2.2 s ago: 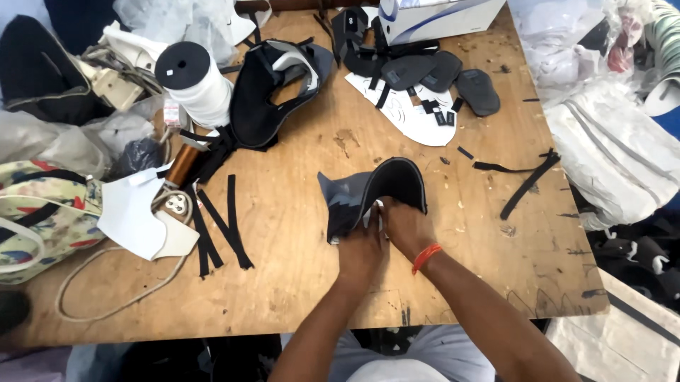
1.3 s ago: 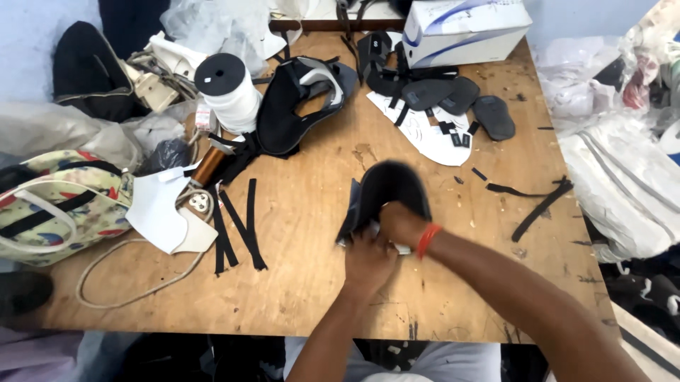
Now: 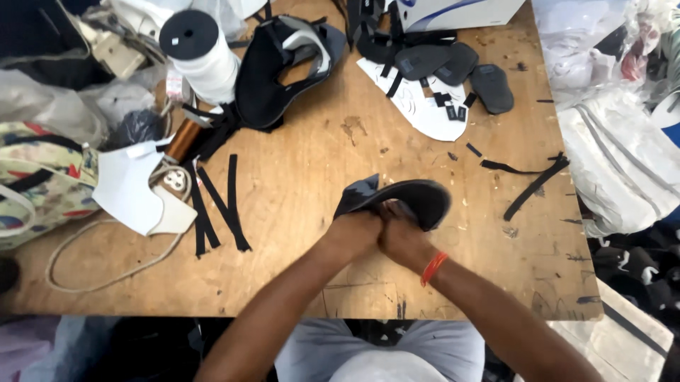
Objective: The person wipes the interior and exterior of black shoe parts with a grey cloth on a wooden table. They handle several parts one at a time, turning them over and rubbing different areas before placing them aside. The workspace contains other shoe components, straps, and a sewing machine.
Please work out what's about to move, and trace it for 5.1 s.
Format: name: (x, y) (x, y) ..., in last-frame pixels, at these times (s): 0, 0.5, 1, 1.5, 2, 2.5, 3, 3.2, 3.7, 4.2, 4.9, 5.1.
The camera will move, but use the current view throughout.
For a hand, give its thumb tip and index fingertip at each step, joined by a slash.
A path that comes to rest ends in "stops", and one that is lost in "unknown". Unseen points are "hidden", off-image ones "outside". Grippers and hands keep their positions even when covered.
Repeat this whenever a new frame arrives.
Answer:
black and grey shoe upper: (391, 201) (359, 190) (363, 212) (359, 202) (373, 233) (366, 211) (381, 201) (389, 203) (336, 216) (356, 216) (349, 220) (356, 208)
left hand: (375, 219)/(379, 203) (343, 218)/(348, 208) (358, 245)/(359, 222) (356, 226)/(357, 209) (353, 238)/(362, 215) (352, 260)/(363, 238) (364, 247)/(375, 229) (386, 262)/(390, 253) (403, 193)/(404, 192) (426, 178)/(430, 172) (405, 196)/(408, 183) (381, 203)/(383, 188)
right hand: (380, 231)/(376, 223) (382, 239)/(367, 211) (380, 241)/(370, 221) (375, 235)/(367, 210) (382, 249)/(367, 215) (384, 231)/(380, 223) (393, 213)/(389, 204) (373, 219)/(369, 214) (364, 236)/(365, 230) (365, 244)/(372, 244) (376, 236)/(377, 228) (385, 221)/(382, 211)

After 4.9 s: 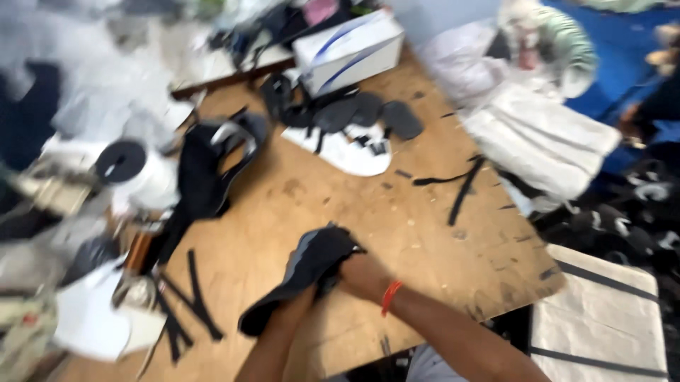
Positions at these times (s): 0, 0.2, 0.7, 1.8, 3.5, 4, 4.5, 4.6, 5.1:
black and grey shoe upper: (306, 271) (309, 257) (298, 257) (299, 274) (336, 273) (333, 270) (330, 267) (329, 267) (347, 253)
left hand: (349, 231)/(349, 219) (331, 245)/(328, 230) (313, 254)/(315, 240) (319, 298)/(300, 262) (330, 304)/(325, 276) unknown
right hand: (336, 276)/(336, 269) (338, 261)/(334, 251) (325, 274)/(326, 266) (319, 301)/(312, 277) (344, 295)/(344, 292) unknown

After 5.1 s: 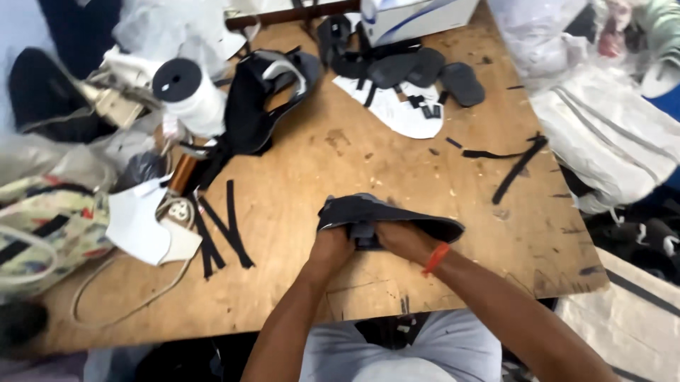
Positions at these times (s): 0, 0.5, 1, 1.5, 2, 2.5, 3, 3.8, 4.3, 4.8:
black and grey shoe upper: (380, 216) (375, 218) (371, 218) (376, 216) (379, 214) (379, 216) (366, 225) (352, 212) hidden hidden
left hand: (351, 231)/(355, 207) (350, 231)/(349, 216) (346, 241)/(349, 219) (353, 249)/(352, 226) (381, 266)/(364, 227) (393, 279)/(366, 232) (391, 296)/(380, 263) (350, 263)/(330, 222) outside/(235, 374) (269, 170)/(251, 144)
right hand: (375, 226)/(366, 214) (362, 226)/(361, 211) (363, 215)/(360, 202) (372, 225)/(365, 208) (387, 234)/(379, 226) (383, 242)/(370, 239) (338, 264)/(336, 250) (377, 251)/(370, 221) (363, 280)/(355, 264) (407, 261)/(409, 241)

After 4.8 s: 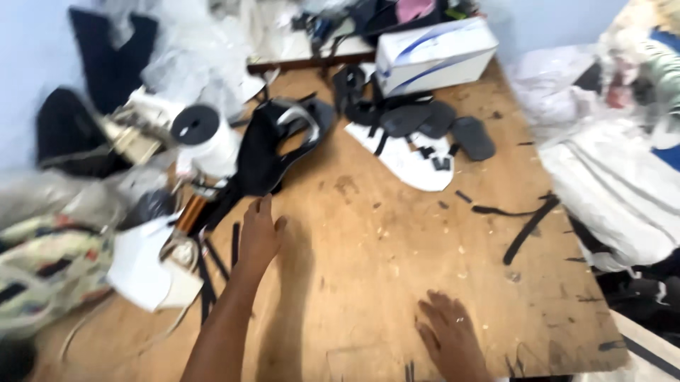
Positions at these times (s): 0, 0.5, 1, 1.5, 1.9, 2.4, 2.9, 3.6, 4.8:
black and grey shoe upper: (279, 143) (302, 147) (365, 331) (386, 351) (392, 360) (352, 300) (319, 275) (351, 254) (354, 241)
left hand: (284, 221)/(269, 196) (281, 173)/(280, 175) (317, 366)/(319, 354) (330, 299)/(305, 250) (317, 293)/(325, 257) (315, 270)/(325, 259) (346, 298)/(346, 267) (346, 278)/(344, 272) (366, 287)/(357, 269)
right hand: (421, 328)/(424, 306) (424, 315)/(426, 297) (413, 319)/(392, 285) (441, 342)/(410, 311) (451, 347)/(420, 313) (414, 291)/(384, 260) (371, 289)/(388, 300) (364, 278)/(360, 254) (367, 253)/(366, 252)

